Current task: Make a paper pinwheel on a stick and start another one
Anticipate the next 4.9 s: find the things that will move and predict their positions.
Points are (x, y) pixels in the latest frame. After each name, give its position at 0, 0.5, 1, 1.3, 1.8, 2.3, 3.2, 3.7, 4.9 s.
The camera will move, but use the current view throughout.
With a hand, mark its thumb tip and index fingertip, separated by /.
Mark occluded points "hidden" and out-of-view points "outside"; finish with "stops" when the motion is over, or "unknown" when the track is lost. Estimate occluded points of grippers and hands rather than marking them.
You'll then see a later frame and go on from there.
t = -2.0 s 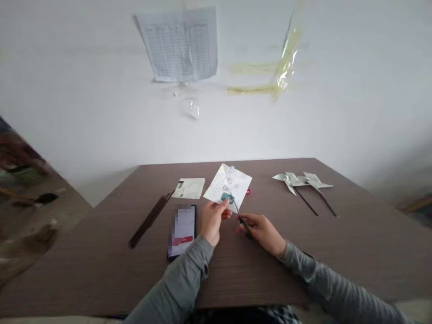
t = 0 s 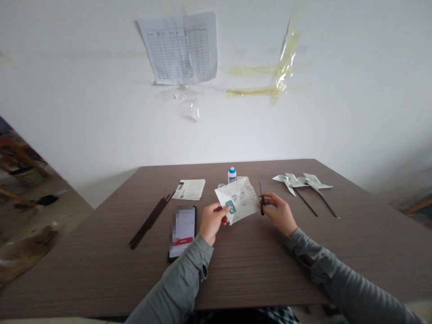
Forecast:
printed paper square with green logo: (238, 199) (242, 192) (240, 192) (240, 192) (241, 189) (239, 190) (240, 195) (240, 192) (219, 184)
black-handled scissors: (262, 198) (265, 196) (261, 200) (261, 202) (261, 202) (259, 202) (260, 201) (260, 200) (248, 215)
left hand: (237, 206)/(230, 209) (240, 209)/(232, 208) (234, 201)/(228, 204) (241, 202)/(233, 204) (248, 205)/(239, 209) (243, 202)/(233, 208) (245, 212)/(239, 211) (243, 211)/(237, 211) (226, 201)/(221, 203)
right hand: (256, 204)/(258, 198) (255, 200)/(261, 195) (249, 205)/(258, 200) (248, 204)/(257, 201) (250, 202)/(259, 200) (247, 204)/(257, 202) (248, 204)/(257, 200) (247, 203)/(257, 200) (241, 219)/(245, 219)

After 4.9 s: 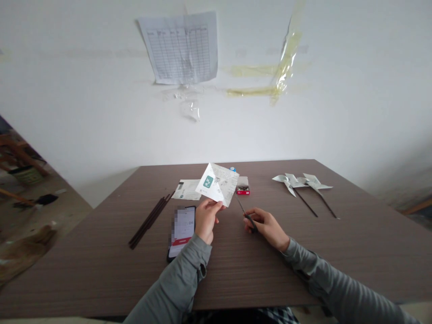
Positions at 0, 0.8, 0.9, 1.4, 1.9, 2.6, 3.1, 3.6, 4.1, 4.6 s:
black-handled scissors: (246, 215) (240, 222) stops
right hand: (239, 219)/(243, 219) (234, 230)/(239, 228) stops

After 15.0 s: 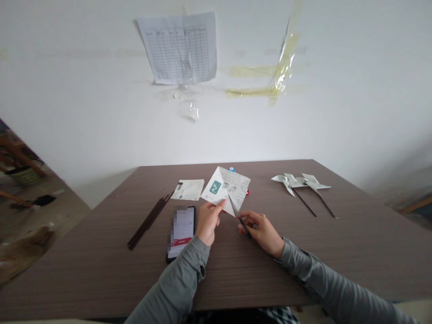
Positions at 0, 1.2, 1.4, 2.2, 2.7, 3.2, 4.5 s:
printed paper square with green logo: (226, 188) (233, 198) (235, 200) (240, 194) (237, 195) stops
black-handled scissors: (239, 217) (262, 196) (257, 199) (262, 197) (259, 199) (254, 203) (256, 202)
left hand: (231, 199)/(224, 204) (233, 206)/(227, 203) (234, 209)/(229, 204) (236, 214)/(232, 211) (233, 211)/(231, 208) (232, 204)/(229, 205) (237, 208)/(233, 208)
right hand: (233, 226)/(237, 223) (256, 199)/(260, 196) (252, 205)/(255, 201) (253, 202)/(260, 198) (252, 204)/(258, 199) (247, 209)/(252, 203) (246, 206)/(253, 201)

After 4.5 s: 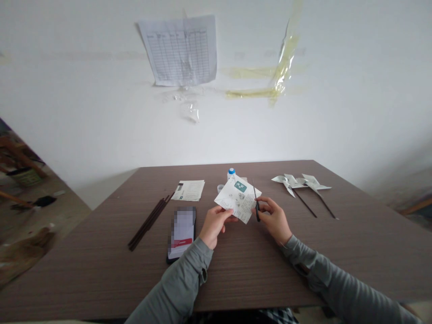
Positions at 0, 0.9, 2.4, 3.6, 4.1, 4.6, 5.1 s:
printed paper square with green logo: (238, 198) (238, 196) (216, 184) stops
black-handled scissors: (257, 203) (258, 201) (244, 221) stops
left hand: (238, 209)/(234, 209) (239, 214)/(235, 210) (223, 199)/(217, 200) stops
right hand: (247, 207)/(254, 202) (249, 205)/(255, 200) (239, 229)/(241, 225) stops

